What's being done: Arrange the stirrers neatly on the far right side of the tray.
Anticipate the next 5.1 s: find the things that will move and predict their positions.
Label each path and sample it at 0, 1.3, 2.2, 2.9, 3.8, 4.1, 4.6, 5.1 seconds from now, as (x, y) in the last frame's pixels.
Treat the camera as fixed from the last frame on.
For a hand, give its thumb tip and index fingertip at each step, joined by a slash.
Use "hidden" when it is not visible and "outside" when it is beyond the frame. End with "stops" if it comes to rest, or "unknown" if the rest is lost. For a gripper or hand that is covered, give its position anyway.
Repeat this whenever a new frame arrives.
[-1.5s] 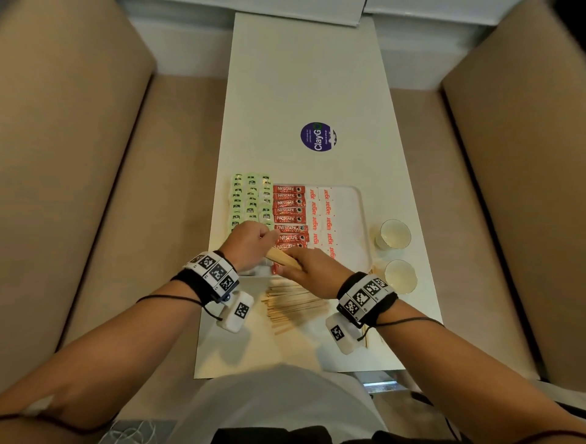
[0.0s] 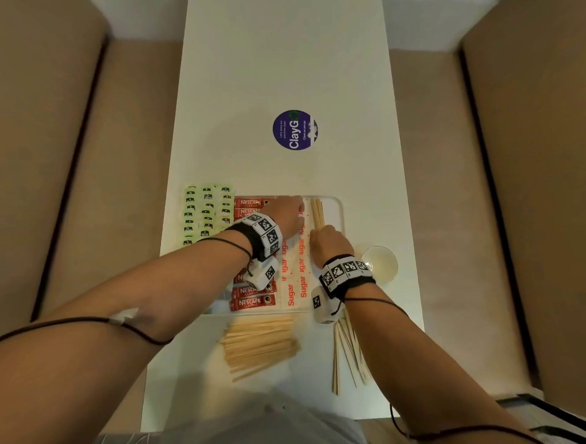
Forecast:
bundle of wooden stirrers: (259, 333) (259, 333) (259, 333) (259, 333) (259, 333) (256, 345) stops
left hand: (302, 215)/(301, 209) (313, 231)/(307, 208) (309, 233)/(302, 214) (311, 233)/(306, 209) (262, 305)/(262, 289) (249, 365)/(251, 329) (251, 378)/(249, 340) (248, 364)/(246, 346)
right hand: (315, 230)/(320, 242) (321, 224)/(313, 227) (314, 273)/(307, 263) (322, 269)/(323, 282) (278, 333)/(274, 316) (272, 387)/(264, 335) (273, 373)/(269, 337) (266, 357)/(268, 345)

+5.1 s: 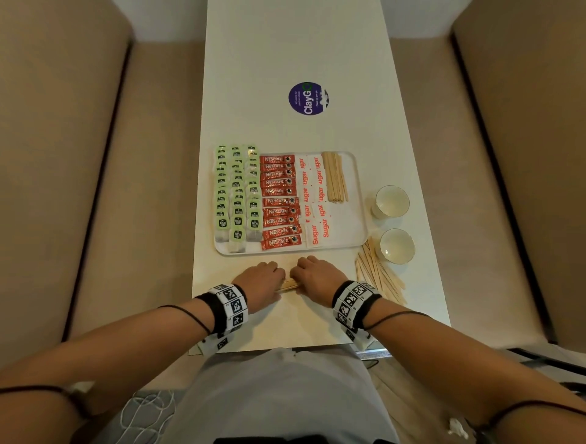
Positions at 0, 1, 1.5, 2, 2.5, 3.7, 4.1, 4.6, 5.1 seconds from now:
bundle of wooden stirrers: (288, 284) (289, 276) (289, 270) (293, 244) (294, 231) (288, 224) (303, 214) (321, 202) (338, 181)
left hand: (281, 292)/(278, 280) (278, 278)/(275, 278) (289, 273)/(279, 270) (287, 247)/(282, 244) (292, 239)/(290, 234) (284, 191)/(270, 209) (302, 175)/(285, 199) (331, 172)/(312, 183) (347, 155)/(327, 170)
right hand: (297, 287)/(297, 278) (297, 276)/(298, 273) (296, 268)/(296, 266) (287, 247)/(294, 242) (302, 204)/(306, 226) (276, 233)/(283, 231) (298, 218)/(306, 223) (312, 200)/(327, 213) (327, 183)/(338, 196)

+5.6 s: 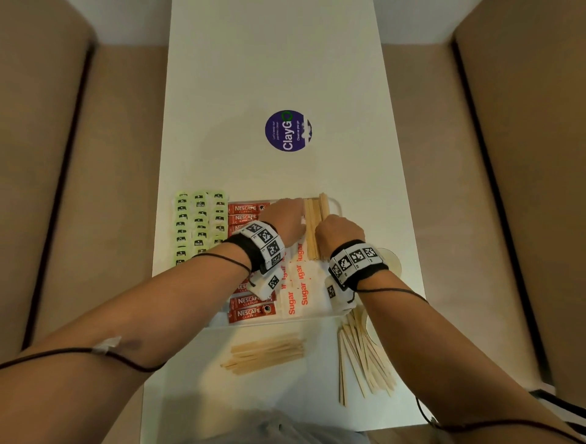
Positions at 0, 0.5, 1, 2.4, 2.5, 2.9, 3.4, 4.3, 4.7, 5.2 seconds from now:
bundle of wooden stirrers: (325, 216) (327, 218) (327, 218) (331, 231) stops
left hand: (303, 220)/(302, 214) (306, 230)/(301, 214) (307, 235)/(302, 220) (305, 239)/(303, 220) (306, 240)/(303, 217) (308, 244)/(303, 220) stops
right hand: (330, 228)/(329, 237) (330, 242)/(330, 245) (319, 246)/(319, 239) (318, 281)/(318, 278) (316, 278)/(318, 274) (312, 282)/(314, 281) (311, 282)/(314, 285) (319, 272)/(326, 272) (317, 274)/(324, 272) (315, 280)/(314, 280)

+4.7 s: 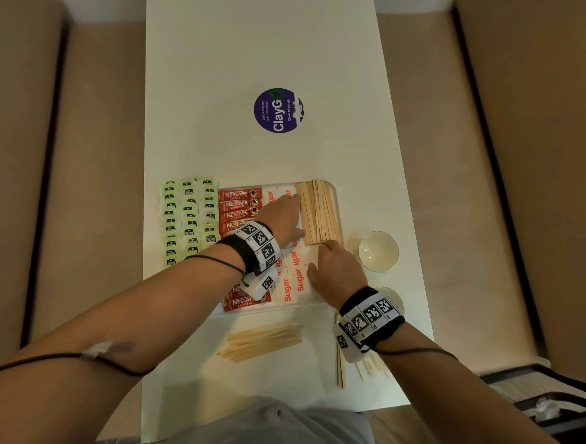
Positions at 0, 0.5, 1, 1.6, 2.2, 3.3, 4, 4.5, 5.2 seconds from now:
bundle of wooden stirrers: (261, 341) (261, 341) (261, 341) (261, 341) (274, 336) (307, 332) (297, 335) (279, 344) (279, 341)
loose bunch of wooden stirrers: (362, 363) (362, 363) (362, 363) (362, 363) (362, 383) (343, 388) hidden hidden hidden
left hand: (305, 231)/(298, 207) (306, 232)/(299, 209) (300, 237)/(292, 205) (260, 335)/(260, 315) (271, 343)/(270, 329) (314, 359)/(296, 322) (293, 355)/(289, 301) (274, 360)/(268, 337) (272, 349)/(268, 345)
right hand: (312, 260)/(319, 257) (310, 266)/(309, 265) (311, 267)/(309, 265) (315, 333)/(328, 331) (348, 354)/(372, 336) (345, 339)/(340, 338) (309, 348)/(301, 324) (291, 356)/(281, 329) (286, 346)/(288, 332)

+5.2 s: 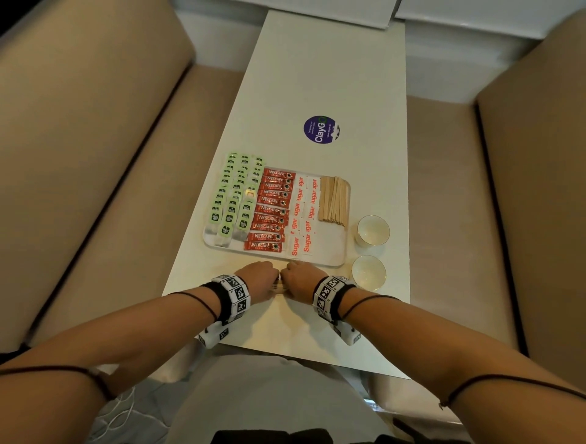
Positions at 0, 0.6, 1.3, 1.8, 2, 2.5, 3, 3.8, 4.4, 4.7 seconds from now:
bundle of wooden stirrers: (279, 284) (280, 284) (278, 283) (278, 279) (281, 271) (289, 247) (298, 237) (298, 251) (298, 255) (295, 235)
left hand: (272, 287)/(269, 285) (277, 290)/(267, 289) (274, 287)/(269, 283) (280, 287)/(271, 291) (285, 277)/(274, 283) (295, 259)/(284, 266) (304, 252)/(293, 258) (303, 272)/(298, 259) (313, 262)/(301, 277) (310, 238)/(304, 262)
right hand: (284, 287)/(288, 280) (285, 288)/(289, 283) (288, 283)/(289, 280) (289, 280)/(289, 281) (291, 270)/(287, 269) (290, 226)/(298, 228) (310, 197)/(302, 222) (304, 229)/(316, 249) (295, 215)/(312, 236) (308, 194)/(306, 187)

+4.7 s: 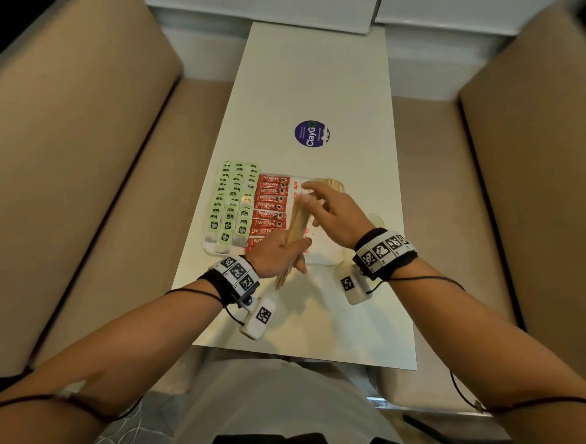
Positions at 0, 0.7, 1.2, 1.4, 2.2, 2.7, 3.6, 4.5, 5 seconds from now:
bundle of wooden stirrers: (294, 236) (291, 218) (289, 209) (291, 211) (297, 220) (306, 232) (295, 233) (329, 224) (323, 233)
left hand: (309, 239)/(305, 262) (309, 220)/(314, 227) (302, 212)/(304, 223) (307, 220)/(302, 233) (317, 230)/(304, 241) (325, 252)/(309, 265) (304, 260)/(303, 262) (292, 259)/(287, 253) (278, 259)/(274, 261)
right hand: (304, 195)/(301, 189) (323, 206)/(285, 232) (317, 195)/(291, 233) (297, 194)/(296, 192) (290, 183)/(289, 190) (283, 211)/(298, 212) (286, 239)/(295, 250) (322, 218)/(329, 232) (315, 230)/(325, 240)

